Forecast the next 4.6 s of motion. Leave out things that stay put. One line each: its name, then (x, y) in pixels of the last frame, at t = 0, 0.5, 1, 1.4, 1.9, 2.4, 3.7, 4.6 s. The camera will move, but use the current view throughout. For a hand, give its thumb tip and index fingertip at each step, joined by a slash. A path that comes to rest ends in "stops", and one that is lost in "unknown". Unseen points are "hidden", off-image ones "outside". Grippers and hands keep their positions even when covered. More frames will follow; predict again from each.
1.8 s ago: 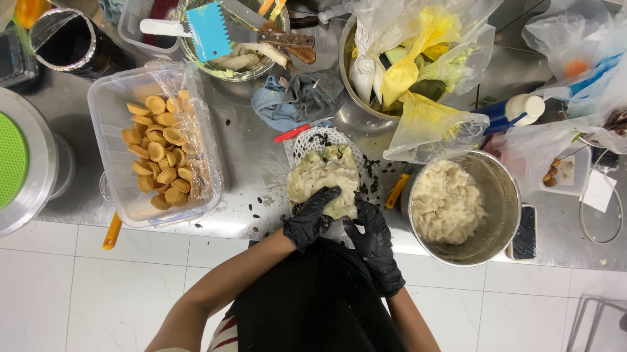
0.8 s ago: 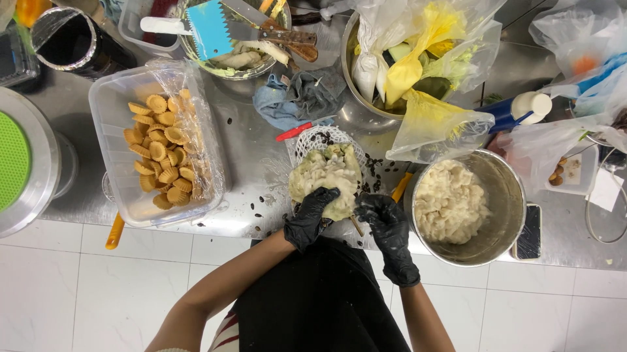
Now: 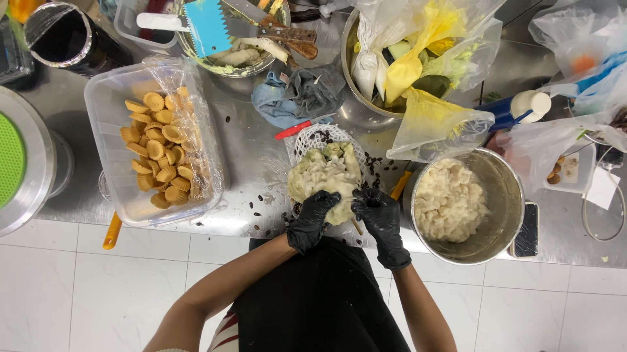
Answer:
left hand: (335, 199)/(339, 199) (337, 208)/(344, 203) (336, 208)/(340, 204) (332, 214)/(340, 208) (330, 216)/(339, 210) (325, 219)/(333, 214) (318, 198)/(323, 201) (311, 191)/(321, 187)
right hand: (355, 204)/(356, 196) (352, 213)/(357, 192) (346, 210)/(348, 196) (364, 207)/(359, 199) (341, 214)/(347, 191) (344, 209)/(346, 195) (343, 191)/(342, 184) (403, 210)/(396, 198)

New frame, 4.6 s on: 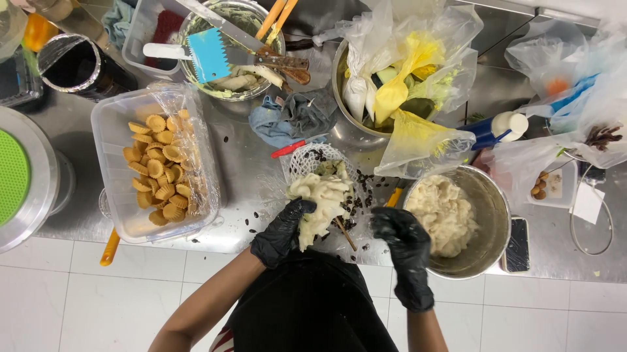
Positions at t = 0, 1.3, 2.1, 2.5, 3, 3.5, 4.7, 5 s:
soursop fruit with white pulp: (319, 199) (312, 196) (310, 194) (303, 190) (308, 194) (306, 195) (306, 195) (293, 186)
left hand: (309, 205)/(319, 200) (310, 198)/(316, 193) (301, 196)/(307, 195) (288, 192)/(304, 190) (298, 194)/(307, 188) (294, 198)/(306, 192) (295, 199)/(300, 201) (276, 187)/(285, 190)
right hand: (399, 221)/(391, 209) (333, 216)/(331, 195) (335, 214)/(330, 197) (332, 220)/(328, 206) (326, 210)/(327, 197) (328, 213)/(331, 199) (335, 217)/(332, 205) (337, 219)/(327, 213)

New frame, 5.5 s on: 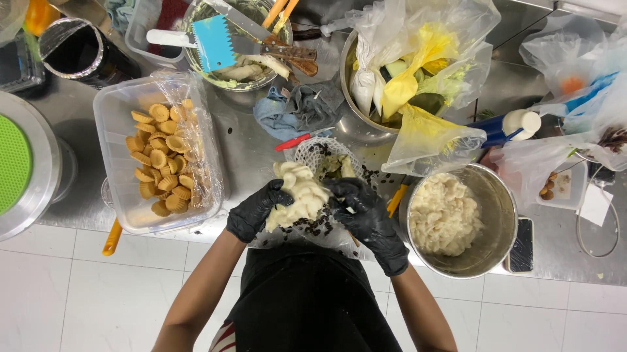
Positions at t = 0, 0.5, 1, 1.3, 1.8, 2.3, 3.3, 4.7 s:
soursop fruit with white pulp: (299, 194) (298, 194) (292, 187) (291, 183) (295, 183) (298, 184) (294, 180) (290, 178)
left hand: (286, 198)/(293, 192) (287, 195)/(295, 190) (272, 179)/(289, 180) (270, 177)/(286, 177) (276, 182)/(288, 175) (277, 178)/(294, 173) (276, 179)/(288, 175) (273, 177)/(286, 171)
right hand: (332, 208)/(335, 183) (330, 209)/(328, 190) (354, 196)/(346, 178) (351, 196)/(339, 180) (333, 206)/(335, 198) (370, 186)/(361, 181) (474, 233)/(473, 221) (485, 227)/(482, 224)

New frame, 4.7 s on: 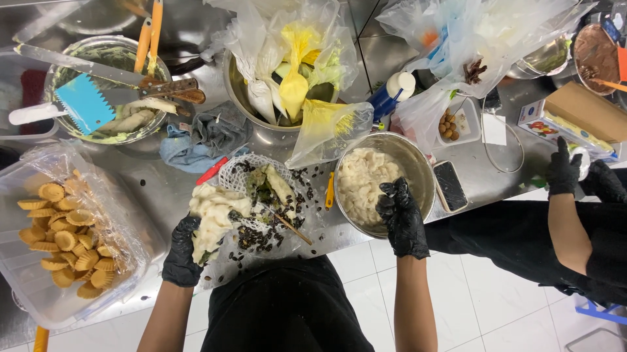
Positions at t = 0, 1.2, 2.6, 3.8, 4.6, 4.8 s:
left hand: (195, 220)/(210, 208) (192, 226)/(206, 214) (192, 227)/(209, 218) (196, 228)/(209, 216) (199, 226)/(212, 215) (197, 222)/(223, 213)
right hand: (398, 185)/(395, 184) (391, 186)/(373, 185) (380, 198)/(368, 200) (389, 199)/(378, 181) (374, 200)/(365, 207) (294, 243)/(280, 215)

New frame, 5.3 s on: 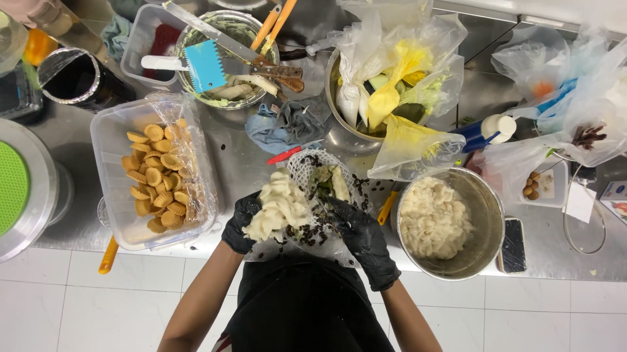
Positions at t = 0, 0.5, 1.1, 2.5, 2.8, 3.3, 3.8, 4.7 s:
soursop fruit with white pulp: (278, 206) (281, 207) (279, 205) (281, 203) (279, 202) (275, 195) (275, 198) (342, 206)
left hand: (261, 182)/(264, 194) (258, 191)/(265, 199) (255, 206)/(268, 210) (274, 195)/(284, 192) (283, 191)/(290, 187) (307, 175)/(313, 165) (300, 212)/(304, 193) (307, 238)/(317, 213)
right hand: (342, 224)/(334, 201) (308, 237)/(306, 215) (306, 228)/(304, 198) (321, 222)/(320, 205) (313, 225)/(311, 205) (305, 225)/(310, 208) (316, 232)/(312, 210) (372, 202)/(364, 185)

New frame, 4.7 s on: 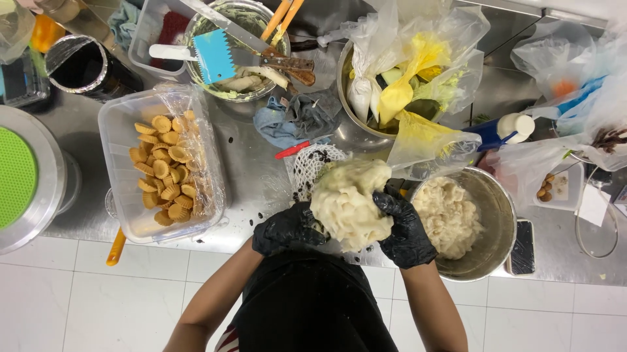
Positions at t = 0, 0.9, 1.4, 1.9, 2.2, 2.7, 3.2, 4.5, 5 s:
soursop fruit with white pulp: (351, 203) (312, 203) (310, 205) (307, 200) (301, 196) (296, 183) (311, 182) (451, 213) (433, 205)
left hand: (313, 234)/(324, 209) (303, 220)/(310, 201) (299, 217)/(304, 197) (286, 211)/(287, 204) (277, 208)/(279, 200) (276, 203)/(276, 192) (314, 208)/(314, 193) (438, 233)/(439, 223) (424, 228)/(422, 220)
right hand: (382, 200)/(374, 182) (344, 217)/(343, 198) (345, 221)/(342, 207) (358, 216)/(349, 195) (370, 208)/(353, 192) (339, 225)/(345, 201) (317, 219)/(316, 184) (465, 255)/(470, 238) (527, 250)/(532, 232)

